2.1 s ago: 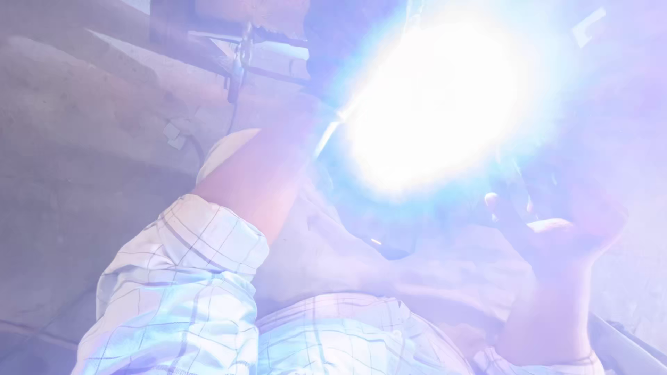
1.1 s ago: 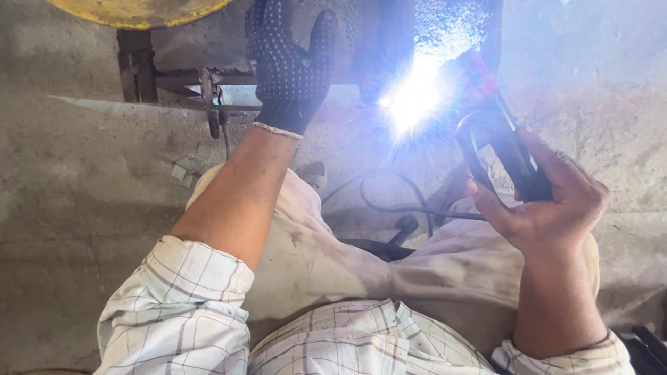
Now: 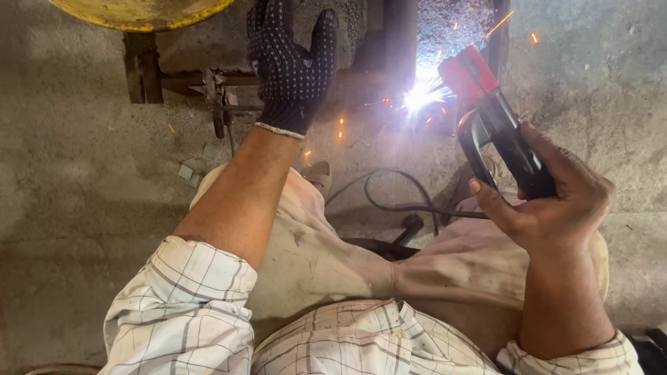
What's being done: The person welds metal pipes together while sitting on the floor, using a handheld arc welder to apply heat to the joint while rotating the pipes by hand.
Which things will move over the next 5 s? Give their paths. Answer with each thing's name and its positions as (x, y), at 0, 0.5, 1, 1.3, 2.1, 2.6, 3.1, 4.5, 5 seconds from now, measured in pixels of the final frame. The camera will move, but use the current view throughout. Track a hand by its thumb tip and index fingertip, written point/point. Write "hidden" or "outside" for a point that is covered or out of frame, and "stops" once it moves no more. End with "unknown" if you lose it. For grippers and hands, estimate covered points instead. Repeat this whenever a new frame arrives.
red and black electrode holder: (496, 123) (496, 125) (528, 136) (442, 179) (439, 174) (476, 157) (441, 175) (528, 145) (530, 137)
left hand: (328, 15)/outside (328, 15)/outside (324, 14)/outside (318, 9)/outside (315, 8)/outside (315, 7)/outside (322, 6)/outside outside outside
right hand: (481, 178)/(527, 128) (482, 181)/(523, 135) (487, 193)/(536, 150) (435, 208)/(467, 166) (434, 205)/(460, 162) (441, 200)/(470, 156) (439, 199)/(462, 162) (480, 182)/(513, 148) (523, 145)/(508, 139)

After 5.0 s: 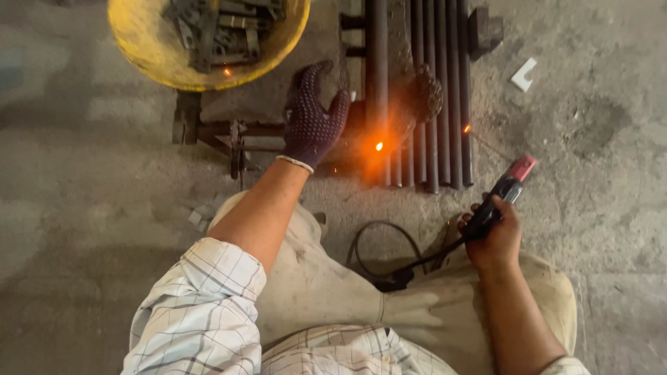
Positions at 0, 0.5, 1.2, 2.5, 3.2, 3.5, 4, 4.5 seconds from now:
red and black electrode holder: (502, 193) (486, 198) (484, 203) (464, 199) stops
dark metal pipe with end plate: (377, 71) (369, 39) (362, 39) (369, 24) (366, 16) (368, 15) (371, 8) (369, 8)
left hand: (344, 91)/(327, 63) (380, 63)/(355, 24) (372, 61)/(346, 15) (379, 61)/(355, 45) (371, 55)/(347, 14) (374, 54)/(347, 5) (370, 58)/(345, 9) (368, 31)/(359, 45)
right hand: (498, 199)/(486, 196) (474, 203)/(470, 207) (472, 209)/(467, 210) (452, 206)/(450, 209) (451, 207)/(450, 209) (450, 210)/(448, 211) stops

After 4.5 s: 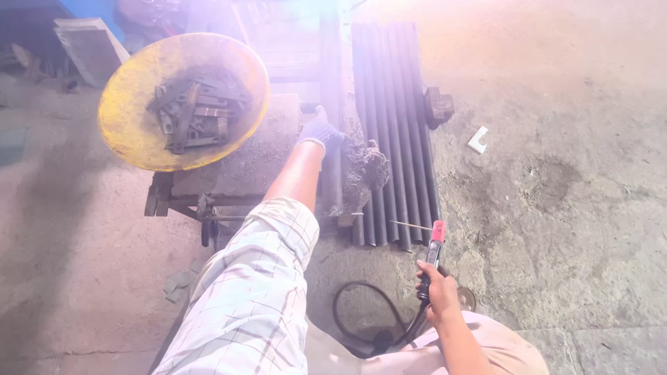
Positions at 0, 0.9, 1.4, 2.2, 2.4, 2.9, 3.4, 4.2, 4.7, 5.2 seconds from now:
dark metal pipe with end plate: (331, 99) (329, 98) (328, 96) (326, 96) (326, 96) (328, 99) (328, 98) (330, 98) (329, 104) (338, 79)
left hand: (332, 116)/(327, 127) (335, 135)/(313, 103) (336, 134)/(315, 105) (335, 135)/(311, 99) (335, 135)/(311, 99) (336, 135)/(312, 101) (338, 135)/(315, 103) (335, 139)/(313, 107) (336, 143)/(315, 109) (345, 105)/(338, 101)

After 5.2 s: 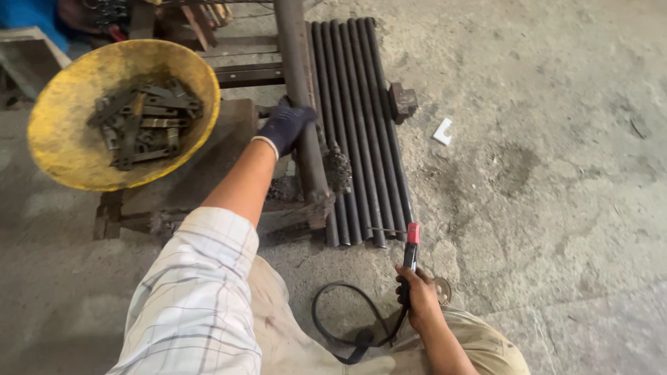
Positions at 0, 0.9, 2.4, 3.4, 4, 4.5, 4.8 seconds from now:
red and black electrode holder: (410, 255) (467, 259) (441, 265) (433, 244) (430, 239) (429, 229) (426, 229)
dark metal pipe with end plate: (298, 89) (522, 131) stops
dark metal pipe: hidden (356, 131) (345, 117) (280, 86) (286, 87) (289, 97) (297, 117)
left hand: (313, 110)/(307, 106) (387, 188)/(381, 198) (383, 172)/(387, 176) (331, 229)/(316, 210) (329, 224)/(319, 210) (321, 212)/(319, 208) (303, 204)/(314, 203)
right hand: (400, 268)/(400, 271) (454, 262)/(451, 266) (427, 267)/(426, 272) (417, 245)/(420, 252) (415, 244)/(418, 251) (414, 236)/(416, 241) (410, 234)/(413, 240)

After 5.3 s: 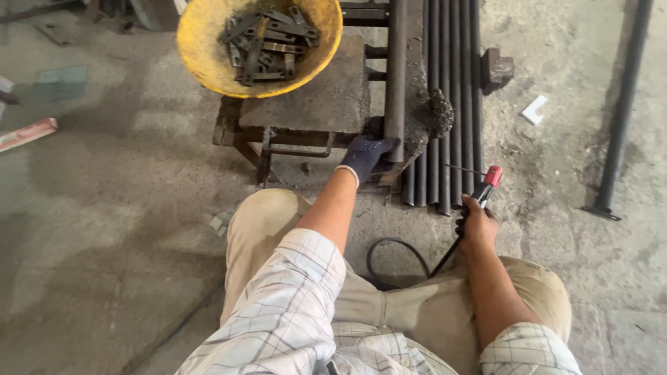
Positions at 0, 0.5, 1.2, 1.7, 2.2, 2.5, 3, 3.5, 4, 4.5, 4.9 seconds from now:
red and black electrode holder: (482, 194) (481, 190) (480, 188) (479, 188) (480, 191) (475, 198) (475, 211) (480, 212) (499, 203) (472, 200) (445, 204)
dark metal pipe: (396, 68) (403, 69) (399, 70) (397, 72) (400, 72) (396, 144) stops
flat slotted metal bracket: hidden hidden hidden hidden hidden hidden hidden (260, 68) (361, 130) (390, 164) (395, 164)
left hand: (395, 140)/(395, 143) (393, 136)/(394, 142) (394, 138)/(397, 144) (394, 138)/(396, 144) (389, 129)/(375, 142) (379, 106)/(361, 131) (255, 59)/(242, 65) (256, 77)/(254, 78) (349, 142)/(348, 140) (376, 165)/(376, 163) (381, 162)/(379, 161)
right hand: (465, 197)/(467, 205) (465, 194)/(466, 202) (464, 192)/(465, 200) (464, 192)/(465, 199) (464, 195)/(465, 202) (462, 201)/(463, 206) (465, 211)/(465, 218) (468, 211)/(468, 218) (486, 204)/(486, 208) (442, 218)/(477, 197) (421, 227)/(458, 193)

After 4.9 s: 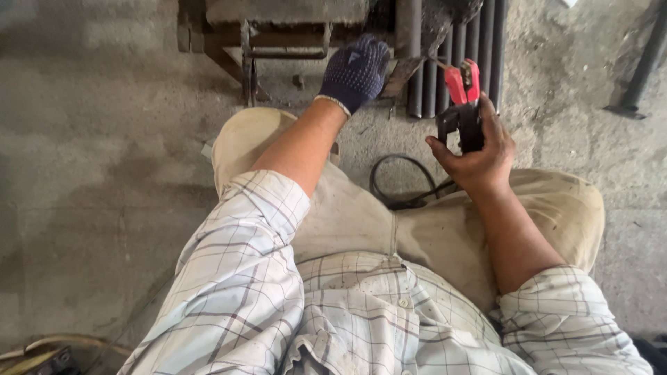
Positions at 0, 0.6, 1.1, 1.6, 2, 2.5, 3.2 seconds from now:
red and black electrode holder: (464, 109) (420, 120) (424, 112) (427, 117) (425, 116) (424, 119) (431, 123)
flat slotted metal bracket: (401, 60) (418, 61) (420, 59) (424, 62) (420, 60) (419, 60) hidden
right hand: (432, 140)/(482, 95) (412, 141)/(435, 103) (416, 138)/(440, 97) (419, 140)/(437, 99) (419, 139)/(440, 100) (415, 147)/(439, 106) (423, 140)/(439, 110)

